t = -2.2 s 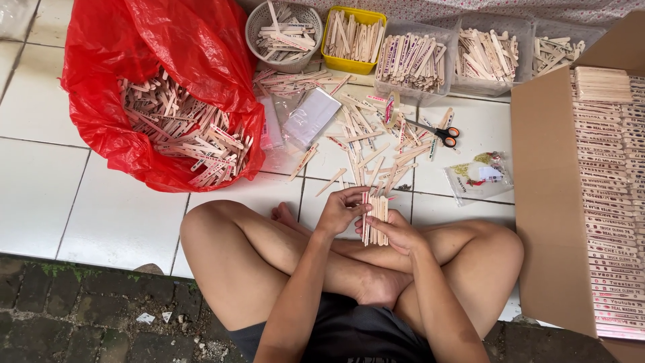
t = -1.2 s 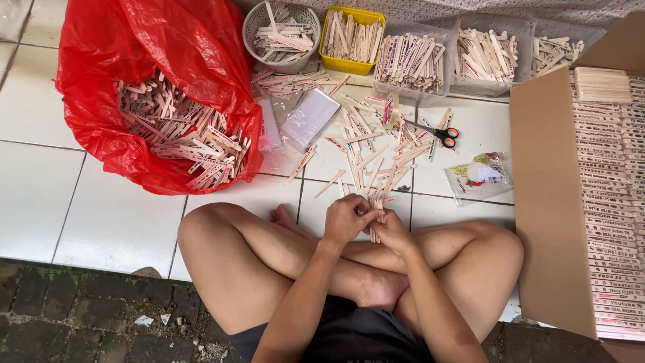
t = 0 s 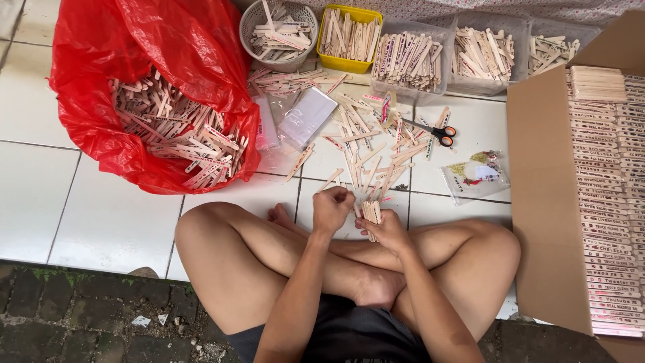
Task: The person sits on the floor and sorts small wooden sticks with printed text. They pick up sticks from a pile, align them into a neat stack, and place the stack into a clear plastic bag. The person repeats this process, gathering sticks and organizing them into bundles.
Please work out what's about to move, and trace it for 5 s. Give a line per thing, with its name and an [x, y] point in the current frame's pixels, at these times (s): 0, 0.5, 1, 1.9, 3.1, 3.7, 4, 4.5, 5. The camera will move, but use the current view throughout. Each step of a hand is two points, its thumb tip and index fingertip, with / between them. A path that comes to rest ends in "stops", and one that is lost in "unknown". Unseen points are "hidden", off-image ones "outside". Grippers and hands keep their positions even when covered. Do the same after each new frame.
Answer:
stack of wooden sticks: [372, 217] [371, 222] [368, 222] [365, 224] [382, 190] [389, 190] [383, 203] [380, 215] [379, 212]
printed wooden stick: hidden hidden hidden hidden hidden [364, 161] [363, 186] [362, 188] [367, 195]
left hand: [349, 194]/[351, 196] [366, 214]/[367, 200] [382, 216]/[379, 200] [373, 217]/[371, 202] [359, 139]/[344, 133] [370, 177]/[369, 170] [367, 197]/[364, 192] [366, 206]/[360, 197] [369, 207]/[366, 203]
right hand: [355, 221]/[357, 216] [355, 225]/[355, 224] [354, 229]/[353, 233] [362, 233]/[359, 230] [375, 189]/[371, 193] [376, 188]/[372, 191] [374, 202]/[372, 202] [367, 215]/[365, 212] [366, 212]/[365, 211]

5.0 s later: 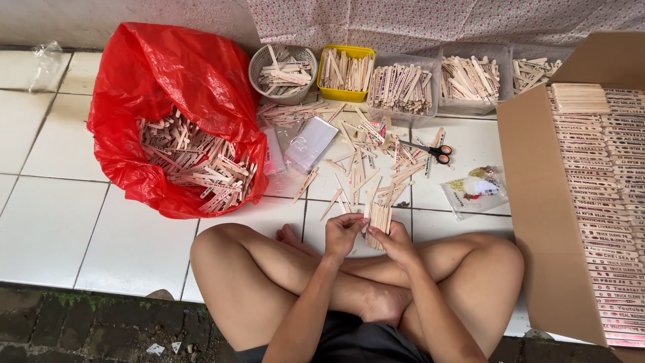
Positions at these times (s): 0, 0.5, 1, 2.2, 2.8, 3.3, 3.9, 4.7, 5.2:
stack of wooden sticks: [379, 225] [378, 225] [372, 233] [376, 235] [380, 207] [383, 208] [379, 223] [391, 219] [389, 220]
printed wooden stick: hidden hidden hidden hidden hidden [361, 162] [371, 197] [373, 219] [370, 214]
left hand: [369, 222]/[367, 218] [365, 225]/[368, 223] [362, 224]/[360, 206] [381, 202]/[369, 215] [370, 150]/[359, 134] [356, 174]/[355, 167] [367, 210]/[363, 208] [360, 215]/[359, 209] [368, 221]/[371, 217]
right hand: [366, 225]/[366, 225] [365, 224]/[366, 224] [359, 239]/[357, 236] [361, 234]/[359, 236] [370, 205]/[368, 209] [372, 207]/[370, 209] [366, 225]/[368, 223] [375, 219]/[378, 215] [372, 219]/[376, 215]

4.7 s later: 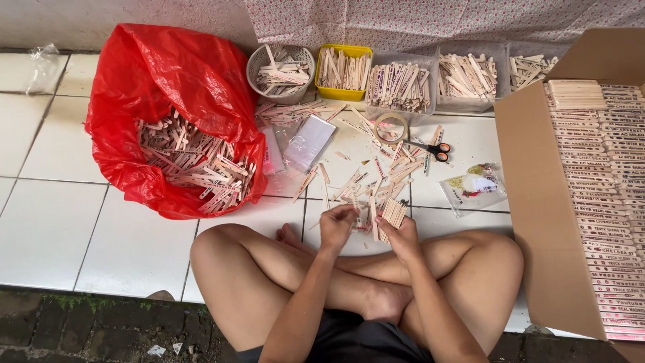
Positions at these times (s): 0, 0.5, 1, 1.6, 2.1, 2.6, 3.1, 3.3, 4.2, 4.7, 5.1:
stack of wooden sticks: [391, 217] [389, 217] [387, 218] [375, 227] [385, 222] [396, 219] [387, 223] [388, 222] stops
left hand: [360, 212]/[358, 207] [367, 219]/[370, 215] [367, 221]/[372, 217] [370, 227]/[371, 223] [358, 224]/[359, 210] [353, 215]/[357, 210] [373, 226]/[377, 222] [360, 222]/[366, 218] [353, 209]/[355, 197] [333, 217]/[333, 212] [329, 208]/[323, 208]
right hand: [374, 216]/[377, 212] [372, 217]/[375, 212] [371, 218]/[374, 219] [360, 229]/[363, 232] [371, 221]/[374, 217] [381, 211]/[385, 207] [370, 219]/[374, 215] [375, 217]/[377, 214] [377, 212]/[380, 209] stops

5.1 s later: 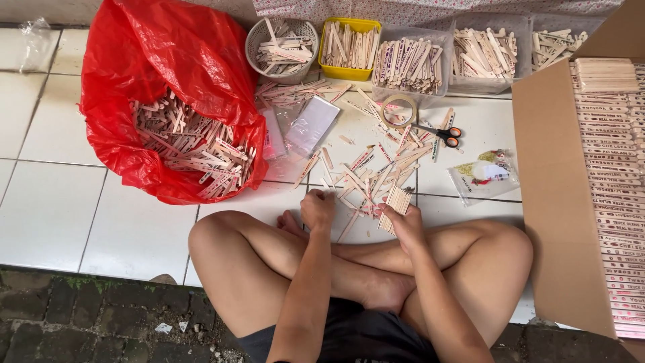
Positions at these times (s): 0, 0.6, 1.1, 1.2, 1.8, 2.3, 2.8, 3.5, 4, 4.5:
stack of wooden sticks: [395, 208] [392, 206] [392, 206] [394, 204] [394, 206] [399, 203] [398, 197] [389, 203] [386, 208] [381, 205]
printed wooden stick: [306, 169] [311, 166] [342, 179] [341, 177] [364, 186] hidden hidden hidden hidden hidden
printed wooden stick: hidden hidden hidden hidden hidden hidden [362, 159] [355, 173] [371, 192] [367, 191]
left hand: [331, 196]/[325, 196] [303, 179]/[303, 174] [340, 186]/[342, 183] [335, 189]/[335, 187] [362, 194]/[363, 189] [365, 199]/[374, 197] [352, 170]/[351, 163] [359, 180]/[358, 169] [351, 189]/[351, 183] [368, 202]/[369, 198]
right hand: [379, 203]/[383, 198] [376, 202]/[380, 197] [377, 201]/[381, 197] [380, 198]/[384, 196] [377, 198]/[381, 194] [387, 194]/[389, 192] [381, 189]/[385, 188] [372, 195]/[373, 194] [370, 207]/[374, 204] [365, 211]/[368, 212]

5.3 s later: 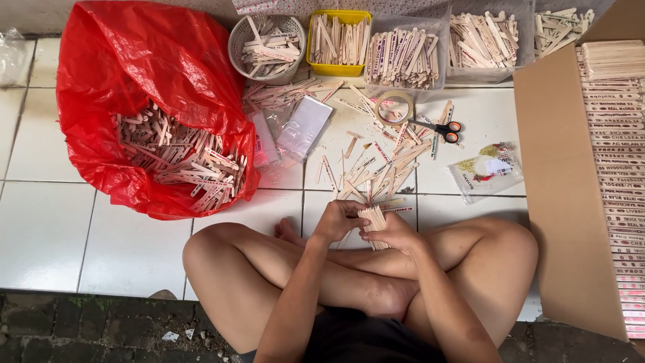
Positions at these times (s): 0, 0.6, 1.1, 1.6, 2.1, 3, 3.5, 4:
stack of wooden sticks: [375, 227] [391, 212] [419, 195] [404, 196] [389, 213] [380, 224] stops
printed wooden stick: hidden hidden [414, 149] [381, 186] [369, 205] [365, 224] hidden hidden
left hand: [368, 224]/[368, 209] [397, 172]/[396, 172] [404, 165]/[404, 169] [373, 202]/[375, 207] [368, 213]/[371, 214] [363, 221]/[358, 187] [369, 218]/[365, 200] [375, 221]/[369, 198]
right hand: [357, 240]/[360, 226] [376, 213]/[378, 210] [405, 186]/[410, 185] [386, 196]/[392, 192] [370, 215]/[376, 206] [364, 228]/[366, 214] [358, 235]/[361, 219] [361, 235]/[366, 221]

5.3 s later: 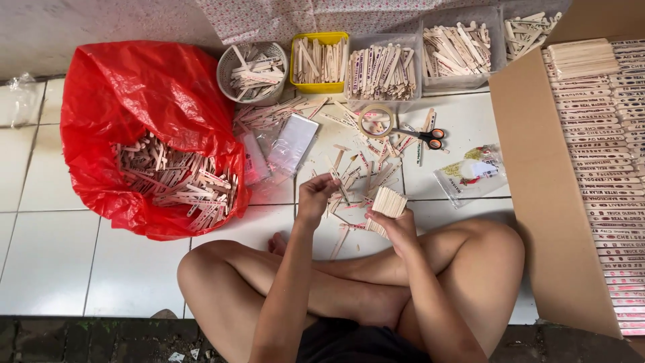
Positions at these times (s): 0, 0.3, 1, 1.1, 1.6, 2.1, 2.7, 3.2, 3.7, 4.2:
stack of wooden sticks: [386, 211] [375, 218] [369, 223] [369, 223] [366, 235] [410, 207] [408, 209] [385, 215] [375, 223] [375, 225]
printed wooden stick: [340, 187] [349, 207] [355, 225] hidden hidden hidden hidden hidden hidden hidden
printed wooden stick: hidden hidden hidden hidden hidden hidden hidden [354, 192] [359, 224] [356, 224]
left hand: [340, 181]/[339, 177] [354, 212]/[353, 207] [357, 216]/[355, 207] [356, 221]/[355, 212] [355, 235]/[357, 214] [383, 179]/[381, 175] [377, 188]/[371, 180] [351, 195]/[357, 191] [359, 222]/[361, 215] [358, 220]/[360, 213]
right hand: [362, 213]/[371, 204] [352, 223]/[360, 213] [351, 233]/[358, 218] [348, 232]/[357, 217] [346, 247]/[355, 233] [390, 197]/[402, 195] [391, 199]/[401, 197] [362, 215]/[371, 206] [354, 231]/[363, 216] [353, 231]/[362, 215]

